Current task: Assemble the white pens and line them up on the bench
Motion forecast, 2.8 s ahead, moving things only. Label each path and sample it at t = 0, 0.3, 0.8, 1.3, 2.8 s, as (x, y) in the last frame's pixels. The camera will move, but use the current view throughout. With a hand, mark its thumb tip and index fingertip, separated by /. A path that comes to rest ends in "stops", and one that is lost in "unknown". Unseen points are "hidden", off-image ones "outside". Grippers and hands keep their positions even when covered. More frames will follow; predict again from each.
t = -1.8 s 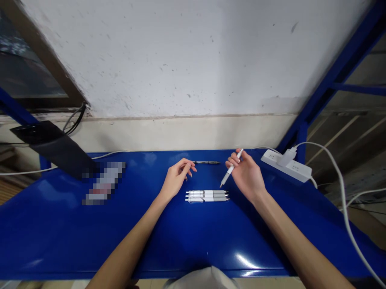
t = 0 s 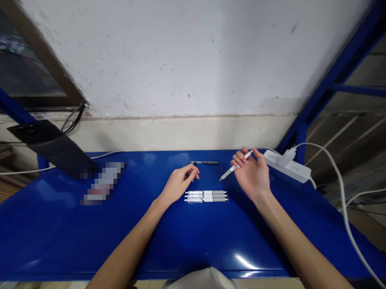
white pen with grey grip: (235, 165) (234, 166) (235, 165) (208, 173) (206, 188)
left hand: (197, 170)/(199, 175) (197, 171)/(200, 176) (197, 170)/(200, 175) (205, 177)/(205, 170) (193, 189)/(194, 188)
right hand: (251, 149)/(249, 153) (249, 149)/(248, 153) (250, 147)/(245, 152) (209, 173)/(207, 172) (215, 186)/(218, 188)

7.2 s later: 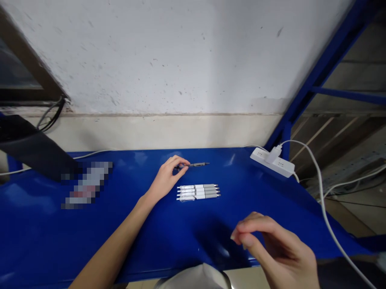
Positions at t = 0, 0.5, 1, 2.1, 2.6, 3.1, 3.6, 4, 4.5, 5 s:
left hand: (187, 167)/(190, 165) (189, 168)/(192, 166) (179, 169)/(187, 172) (187, 170)/(189, 176) (187, 169)/(188, 176) (187, 168)/(192, 174) (184, 168)/(194, 164) (182, 167)/(190, 165) (183, 169)/(193, 165) (184, 169)/(194, 164)
right hand: (238, 231)/(237, 234) (205, 166)/(203, 159) (197, 163)/(198, 171) (195, 171)/(193, 170) (197, 167)/(194, 169) (200, 169)/(199, 171) (204, 161)/(201, 160) (211, 156)/(208, 157) (200, 164)/(199, 171) (201, 161)/(202, 171)

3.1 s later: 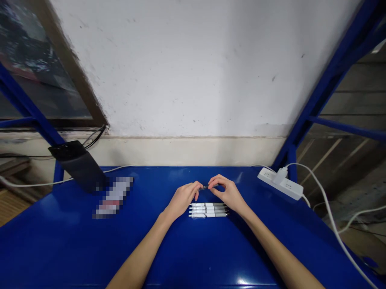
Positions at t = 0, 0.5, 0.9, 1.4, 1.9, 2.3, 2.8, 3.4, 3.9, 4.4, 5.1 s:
black pen: (202, 188) (203, 182) (201, 182) (204, 184) (204, 184) (205, 184) (204, 184) (191, 179) stops
left hand: (199, 186)/(203, 192) (196, 186)/(205, 183) (194, 185)/(201, 184) (195, 188)/(204, 183) (196, 188)/(205, 183) (197, 189)/(206, 184) (196, 188)/(205, 183) (192, 183)/(196, 178) (190, 184)/(196, 179) (191, 182)/(197, 180) (192, 182)/(198, 179)
right hand: (210, 188)/(209, 190) (214, 180)/(211, 180) (220, 176)/(217, 177) (210, 183)/(209, 189) (211, 181)/(212, 190) (211, 181)/(210, 194) (211, 182)/(211, 190) (225, 172)/(224, 182) (222, 174)/(220, 176) (222, 172)/(221, 182) (221, 174)/(220, 177)

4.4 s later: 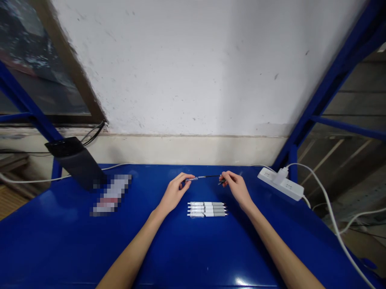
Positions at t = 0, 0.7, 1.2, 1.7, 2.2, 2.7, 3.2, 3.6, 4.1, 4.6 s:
black pen: (191, 180) (192, 180) (190, 179) (190, 179) (191, 179) (195, 182) (196, 182) (195, 181) (200, 182) (200, 184)
left hand: (191, 181)/(196, 178) (192, 180)/(197, 178) (191, 179)/(194, 177) (191, 180)/(195, 178) (191, 179)/(195, 178) (194, 182)/(198, 180) (195, 183)/(198, 181) (194, 181)/(197, 180) (196, 184)/(200, 182) (197, 184)/(200, 183)
right hand: (222, 171)/(221, 180) (221, 173)/(220, 176) (222, 172)/(222, 178) (226, 169)/(225, 181) (222, 172)/(222, 180) (215, 179)/(213, 179) (221, 172)/(214, 179) (221, 175)/(218, 172) (211, 182)/(211, 180) (213, 180)/(210, 177)

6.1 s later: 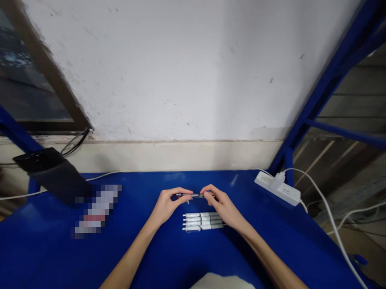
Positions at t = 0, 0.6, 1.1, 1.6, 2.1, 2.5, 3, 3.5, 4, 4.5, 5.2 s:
black pen: (194, 195) (199, 201) (225, 191) (226, 193) (224, 194) (227, 191) (222, 193) (225, 189) (225, 186) (221, 179) (220, 187)
left hand: (191, 196)/(193, 194) (207, 194)/(204, 199) (184, 204)/(182, 202) (180, 209)/(176, 203) (166, 225)/(178, 207) (178, 203)/(182, 202) (180, 203)/(184, 194) (179, 204)/(184, 194) (180, 202)/(183, 195) (178, 197)/(183, 195) (183, 194)/(191, 189)
right hand: (205, 193)/(201, 196) (210, 188)/(204, 183) (237, 173)/(231, 181) (238, 175)/(238, 180) (235, 177)/(234, 182) (240, 174)/(238, 178) (236, 178)/(237, 184) (239, 176)/(241, 180) (236, 173)/(236, 176) (230, 165)/(228, 169) (228, 173)/(225, 179)

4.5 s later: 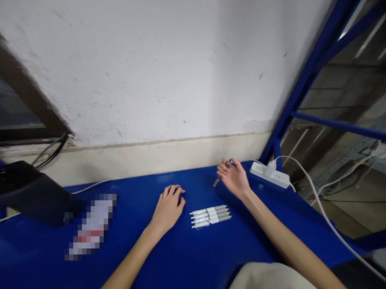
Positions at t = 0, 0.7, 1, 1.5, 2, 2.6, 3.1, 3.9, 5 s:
white pen with grey grip: (209, 210) (209, 210) (209, 210) (209, 210) (209, 210) (209, 210) (210, 209) (201, 184) (200, 185)
black pen: (223, 173) (224, 181) (211, 186) (205, 196) (207, 206) (208, 206) (209, 205) (201, 181) (199, 182)
set of three white pens: (211, 218) (211, 218) (211, 218) (211, 218) (211, 218) (211, 218) (211, 217) (201, 189) (201, 190)
left hand: (182, 197)/(186, 194) (189, 192)/(196, 187) (199, 201)/(200, 188) (195, 201)/(195, 200) (196, 206)/(196, 209) (189, 199)/(192, 195) (193, 202)/(192, 191) (187, 174)/(188, 170) (183, 187)/(185, 178)
right hand: (230, 158)/(229, 162) (230, 166)/(229, 172) (211, 190)/(208, 185) (216, 195)/(215, 198) (215, 202)/(216, 203) (216, 192)/(213, 193) (221, 195)/(216, 192) (210, 174)/(205, 171) (229, 181)/(226, 180)

